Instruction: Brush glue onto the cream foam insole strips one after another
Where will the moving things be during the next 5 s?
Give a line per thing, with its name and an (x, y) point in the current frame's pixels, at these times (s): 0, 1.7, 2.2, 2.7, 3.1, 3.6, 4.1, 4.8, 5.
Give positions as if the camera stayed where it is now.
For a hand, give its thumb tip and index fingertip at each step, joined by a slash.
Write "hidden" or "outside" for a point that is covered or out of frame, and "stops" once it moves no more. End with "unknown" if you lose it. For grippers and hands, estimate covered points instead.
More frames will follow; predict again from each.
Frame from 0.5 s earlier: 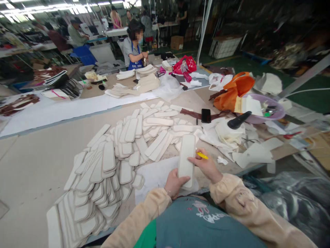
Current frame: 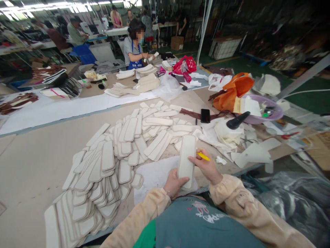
yellow-handled glue brush: (203, 156) (203, 140) (186, 138) (208, 148) (254, 163) (249, 143) (247, 142) (244, 147) (249, 147)
cream foam insole strip: (187, 161) (185, 169) (162, 156) (137, 119) (138, 124) stops
left hand: (190, 179)/(188, 171) (182, 190)/(188, 185) (154, 162)/(158, 153) (135, 121)/(133, 122) (145, 139)/(142, 135) (175, 186)/(173, 171) stops
right hand: (190, 158)/(197, 154) (193, 141)/(200, 139) (178, 137)/(184, 136) (200, 146)/(204, 146) (246, 155)/(243, 157) (241, 139)/(239, 142) (238, 140)/(237, 142) (239, 148)/(236, 147) (243, 147)/(240, 145)

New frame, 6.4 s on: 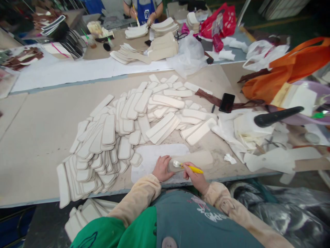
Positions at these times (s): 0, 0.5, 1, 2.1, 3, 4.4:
yellow-handled glue brush: (189, 167) (193, 164) (225, 161) (217, 167) (230, 164) (237, 170)
left hand: (174, 174)/(172, 159) (173, 173)/(172, 159) (174, 172)/(172, 158) (173, 172)/(172, 159) (174, 175)/(172, 159) (154, 136)/(152, 133)
right hand: (185, 166)/(182, 168) (189, 162)/(186, 164) (219, 156)/(216, 158) (212, 163)/(208, 164) (223, 159)/(221, 159) (230, 164)/(226, 162)

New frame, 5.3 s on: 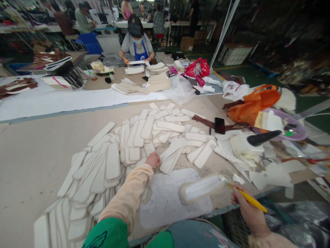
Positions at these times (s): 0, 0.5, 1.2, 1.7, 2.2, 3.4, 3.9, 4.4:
yellow-handled glue brush: (244, 195) (244, 194) (244, 193) (256, 199) (234, 182) (228, 179) (226, 178) (208, 192)
cream foam insole strip: (172, 152) (170, 153) (211, 209) (225, 211) (208, 189) (204, 188) stops
left hand: (159, 163)/(159, 163) (159, 162)/(159, 162) (203, 210)/(200, 209) (210, 222)/(202, 215) (186, 194)/(179, 185) (184, 193)/(181, 188) stops

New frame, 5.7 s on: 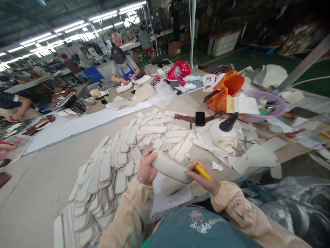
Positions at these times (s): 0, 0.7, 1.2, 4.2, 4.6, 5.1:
yellow-handled glue brush: (199, 168) (203, 164) (202, 165) (160, 198) (189, 188) (176, 189)
left hand: (156, 154)/(154, 151) (141, 157)/(139, 156) (146, 161)/(146, 158) unknown
right hand: (189, 173)/(193, 169) (191, 170)/(197, 164) (191, 170)/(197, 163) (154, 201)/(157, 198) (183, 185)/(184, 187) (172, 187)/(173, 191)

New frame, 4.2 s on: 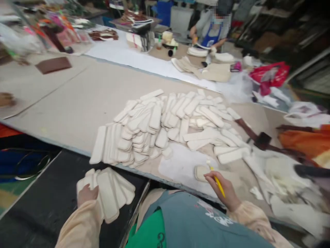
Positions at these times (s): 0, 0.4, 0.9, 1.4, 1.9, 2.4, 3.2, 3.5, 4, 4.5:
yellow-handled glue brush: (218, 182) (248, 196) (227, 184) (229, 183) (260, 193) (224, 184) (261, 197) (236, 190) (233, 187) (218, 183)
right hand: (209, 179)/(209, 178) (244, 188)/(236, 188) (227, 180)/(220, 183) (226, 179)/(221, 182) (254, 186)/(249, 189) (222, 182)/(217, 185) (256, 191)/(250, 192) (233, 185)/(231, 187) (227, 184)/(224, 183) (217, 182)/(213, 184)

